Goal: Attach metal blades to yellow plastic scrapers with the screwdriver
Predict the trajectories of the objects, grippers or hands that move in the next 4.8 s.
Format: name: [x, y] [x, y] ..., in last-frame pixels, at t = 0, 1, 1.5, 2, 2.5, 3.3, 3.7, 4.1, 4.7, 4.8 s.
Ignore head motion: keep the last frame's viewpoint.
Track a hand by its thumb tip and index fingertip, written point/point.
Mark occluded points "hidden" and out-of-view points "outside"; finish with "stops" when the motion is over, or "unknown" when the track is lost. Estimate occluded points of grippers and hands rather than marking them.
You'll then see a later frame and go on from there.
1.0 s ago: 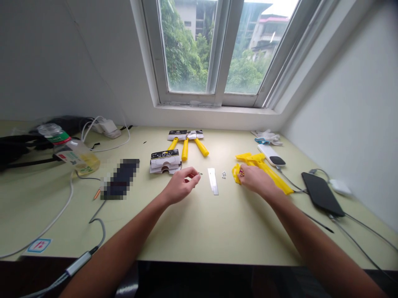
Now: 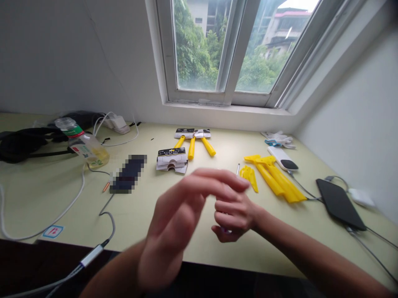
screwdriver with clear purple handle: [231, 215] [245, 213] [251, 212] stops
yellow scraper with metal blade: [206, 144] [206, 140] [230, 144] [213, 162] [208, 166] [212, 178] [244, 140] [240, 153] [233, 151] [236, 150]
black and white cardboard sleeve: [203, 133] [203, 133] [237, 122] [211, 141] [203, 151] [219, 168] [218, 164] [223, 175] [225, 175] [229, 179]
left hand: [200, 194]/[215, 177] [219, 148]/[215, 146] [236, 173]/[235, 162] [199, 158]/[190, 144] [200, 162]/[200, 156] [213, 175]/[212, 170] [210, 175]/[211, 173] [213, 185]/[219, 186] [211, 185]/[219, 187] [211, 186]/[223, 188]
right hand: [215, 226]/[229, 223] [231, 231]/[232, 223] [242, 139]/[233, 137] [211, 163]/[203, 154] [206, 160]/[212, 143] [221, 147]/[220, 150] [260, 123]/[258, 128] [256, 129]/[262, 135] [249, 132]/[255, 130] [253, 132]/[257, 131]

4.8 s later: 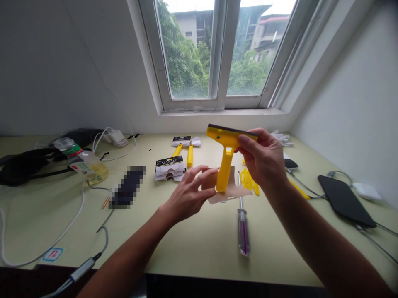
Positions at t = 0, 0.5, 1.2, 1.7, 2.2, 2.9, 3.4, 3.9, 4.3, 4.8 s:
yellow scraper with metal blade: [227, 156] [223, 162] [268, 124] [215, 157] [225, 159] [212, 176] [215, 170] [197, 165] [191, 172] [186, 173]
black and white cardboard sleeve: [224, 185] [231, 195] [183, 153] [166, 166] stops
left hand: [208, 193]/[219, 195] [213, 197]/[232, 194] [177, 164]/[171, 150] [155, 164]/[154, 160] [146, 158]/[147, 155] [200, 195]/[210, 178] [192, 187]/[201, 185] [197, 175]/[204, 166] [188, 169]/[190, 168] [186, 167]/[186, 167]
right hand: [239, 138]/[244, 136] [232, 141]/[231, 141] [267, 122]/[255, 129] [208, 161]/[217, 169] [221, 169]/[203, 164] [217, 183]/[214, 205] [216, 175]/[190, 166] [197, 175]/[206, 150] [219, 190]/[211, 169] [260, 233]/[238, 228]

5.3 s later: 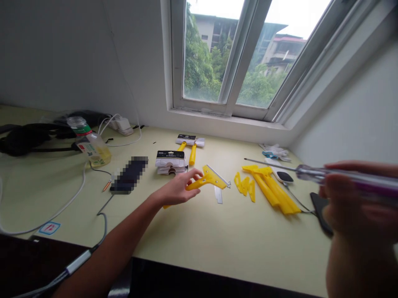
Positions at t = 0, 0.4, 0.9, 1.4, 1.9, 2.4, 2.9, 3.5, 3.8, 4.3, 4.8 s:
screwdriver with clear purple handle: [242, 196] [247, 165] [235, 169] [233, 170] [246, 164] [238, 192] [244, 183] [241, 178] [264, 183] [261, 188] [255, 180]
yellow scraper with metal blade: [198, 183] [197, 205] stops
flat metal blade: [218, 194] [218, 194] [218, 194] [218, 194] [218, 194] [217, 183] [215, 171] stops
left hand: [201, 191]/[205, 178] [195, 212]/[206, 210] [195, 211]/[207, 211] [196, 211]/[207, 210] [196, 210]/[206, 207] [200, 207]/[206, 203] [200, 208]/[206, 203] [196, 180]/[201, 179] [198, 179]/[205, 178] [205, 180]/[206, 181] [203, 175]/[205, 178]

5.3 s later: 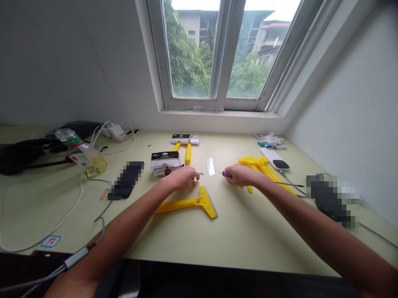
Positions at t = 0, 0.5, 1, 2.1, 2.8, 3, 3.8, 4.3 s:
screwdriver with clear purple handle: [255, 179] [258, 172] [300, 203] [332, 204] [314, 197] [311, 194] [312, 143] [240, 157]
yellow scraper with metal blade: [192, 203] [192, 203] [192, 203] [192, 203] [192, 203] [192, 203] [198, 191] [198, 195]
bunch of small yellow clamp plates: [248, 187] [248, 187] [241, 176] [235, 168] stops
bunch of yellow scraper handles: [266, 172] [266, 172] [266, 172] [270, 177] [262, 162] [261, 159] [264, 165] [264, 165]
left hand: [195, 181]/[197, 182] [199, 175]/[200, 177] [202, 177]/[206, 180] [197, 174]/[200, 175] [199, 181]/[201, 178] [199, 181]/[200, 177] [199, 195]/[197, 193] [201, 198]/[204, 196]
right hand: [229, 178]/[230, 180] [231, 171]/[231, 171] [242, 188]/[240, 178] [260, 171]/[265, 173] [259, 166]/[263, 165] [260, 164]/[264, 162] [307, 112]/[316, 129] [249, 128]/[254, 143]

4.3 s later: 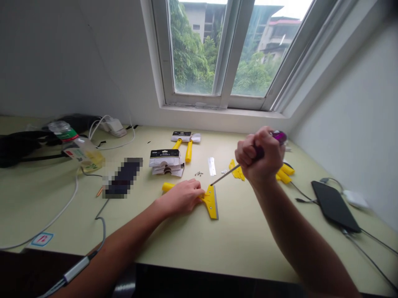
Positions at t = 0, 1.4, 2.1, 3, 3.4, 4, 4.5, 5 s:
screwdriver with clear purple handle: [249, 161] [230, 157] [233, 153] [234, 154] [226, 153] [233, 154] [224, 156] [177, 160]
right hand: [261, 129]/[264, 146] [231, 142]/[235, 143] [225, 133]/[234, 136] [232, 141]/[236, 138] [229, 125]/[229, 135] [229, 143]/[233, 139] [229, 148]/[223, 140] [191, 170]/[188, 175]

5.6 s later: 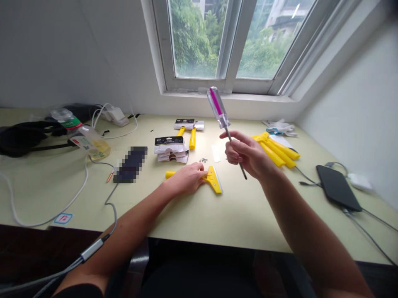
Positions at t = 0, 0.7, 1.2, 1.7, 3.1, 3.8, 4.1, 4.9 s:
screwdriver with clear purple handle: [224, 123] [249, 160] [241, 166] [236, 150] [238, 152] [238, 152] [240, 151] [234, 150]
right hand: [229, 141]/[221, 138] [249, 136]/[255, 150] [237, 150]/[238, 156] [232, 139]/[234, 120] [238, 133]/[233, 119] [236, 122]/[235, 119] [241, 112]/[242, 121] [241, 141]/[230, 124]

